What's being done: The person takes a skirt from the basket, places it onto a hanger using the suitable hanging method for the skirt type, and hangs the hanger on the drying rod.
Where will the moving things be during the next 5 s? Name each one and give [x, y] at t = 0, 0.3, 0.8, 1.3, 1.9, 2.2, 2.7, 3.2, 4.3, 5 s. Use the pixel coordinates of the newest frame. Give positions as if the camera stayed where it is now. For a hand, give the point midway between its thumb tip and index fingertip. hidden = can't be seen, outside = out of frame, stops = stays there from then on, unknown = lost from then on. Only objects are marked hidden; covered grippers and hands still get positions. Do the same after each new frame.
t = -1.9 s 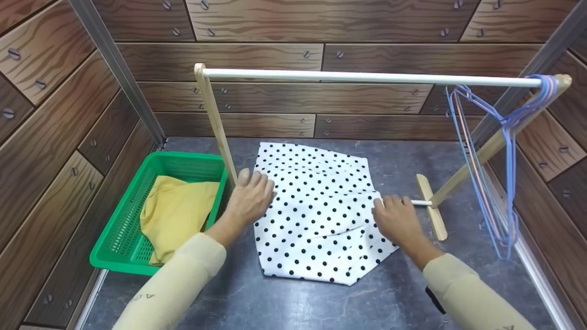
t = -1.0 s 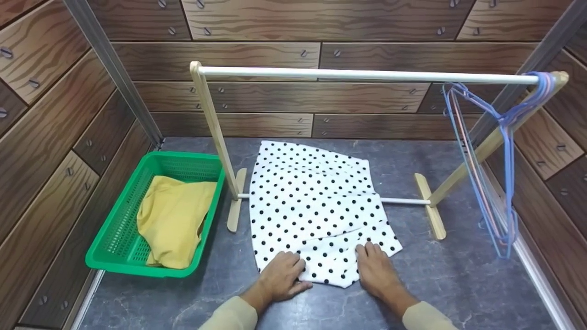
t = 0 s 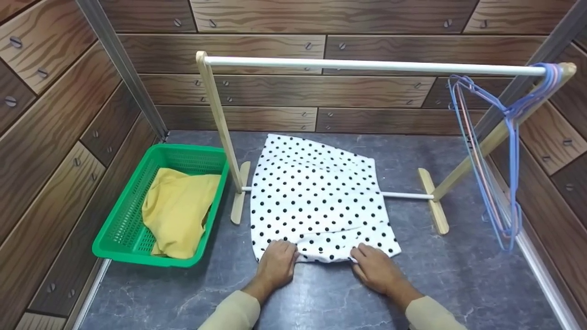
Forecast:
white polka-dot skirt: [320, 202] [320, 201] [319, 203] [318, 201] [320, 202] [315, 209] [314, 209] [313, 211] [311, 218] [311, 218]
left hand: [305, 254] [305, 254] [317, 262] [328, 256] [288, 250] [275, 270] [294, 277] [286, 289] [300, 241] [298, 242]
right hand: [359, 263] [357, 262] [360, 263] [359, 261] [359, 263] [360, 263] [362, 263] [364, 262] [364, 264] [355, 241]

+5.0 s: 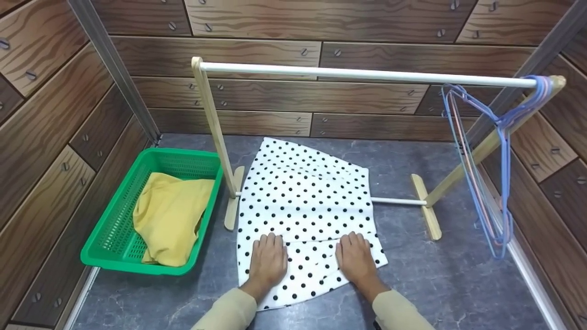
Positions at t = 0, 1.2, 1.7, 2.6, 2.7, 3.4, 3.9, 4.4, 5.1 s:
left hand: [292, 248] [234, 198] [221, 130] [227, 108] stops
right hand: [349, 247] [348, 247] [348, 247] [346, 245] [346, 242] [362, 201] [427, 160] [509, 141] [507, 150]

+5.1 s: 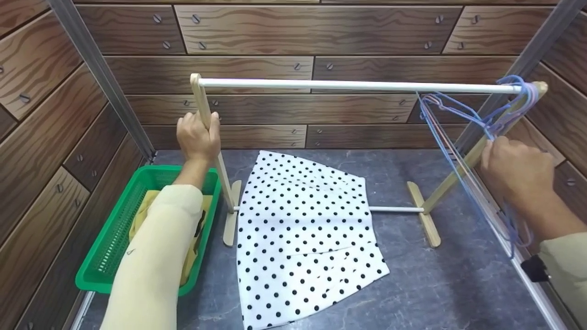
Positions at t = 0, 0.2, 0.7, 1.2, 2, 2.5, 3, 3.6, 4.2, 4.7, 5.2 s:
blue plastic hanger: [475, 148] [473, 146] [472, 142] [446, 149] [421, 178] [405, 194] [394, 216] [388, 217] stops
left hand: [224, 126] [224, 126] [224, 126] [224, 126] [223, 126] [224, 125] [225, 125] [225, 129] [226, 149] [273, 178] [315, 211]
right hand: [500, 155] [498, 155] [496, 154] [478, 166] [447, 193] [427, 207] [412, 219] [403, 221] stops

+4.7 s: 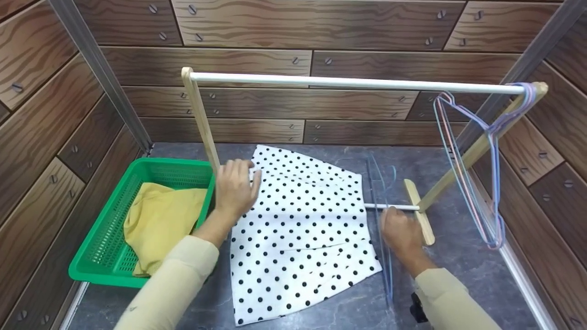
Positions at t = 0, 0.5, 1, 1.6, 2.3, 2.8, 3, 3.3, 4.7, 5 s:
blue plastic hanger: [383, 214] [384, 215] [383, 214] [381, 215] [381, 215] [382, 216] [382, 216] [384, 217] [372, 214] [370, 214]
left hand: [267, 173] [309, 207] [337, 254] [349, 282] [348, 282] [353, 278] [359, 276] [359, 264] [357, 245] [361, 252]
right hand: [395, 218] [395, 218] [394, 218] [391, 218] [391, 220] [390, 221] [390, 219] [392, 220] [384, 211] [382, 213]

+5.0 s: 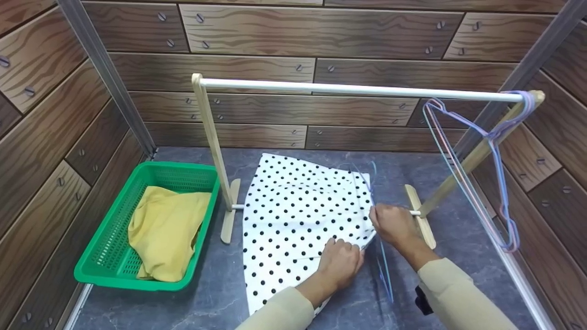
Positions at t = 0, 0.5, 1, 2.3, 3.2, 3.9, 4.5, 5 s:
blue plastic hanger: [372, 218] [369, 219] [366, 222] [355, 229] [354, 232] [354, 232] [339, 229] [330, 228]
left hand: [363, 255] [376, 272] [364, 266] [357, 216] [357, 223] [358, 223] [346, 218] [338, 216]
right hand: [384, 217] [379, 218] [375, 223] [364, 239] [382, 241] [379, 236] stops

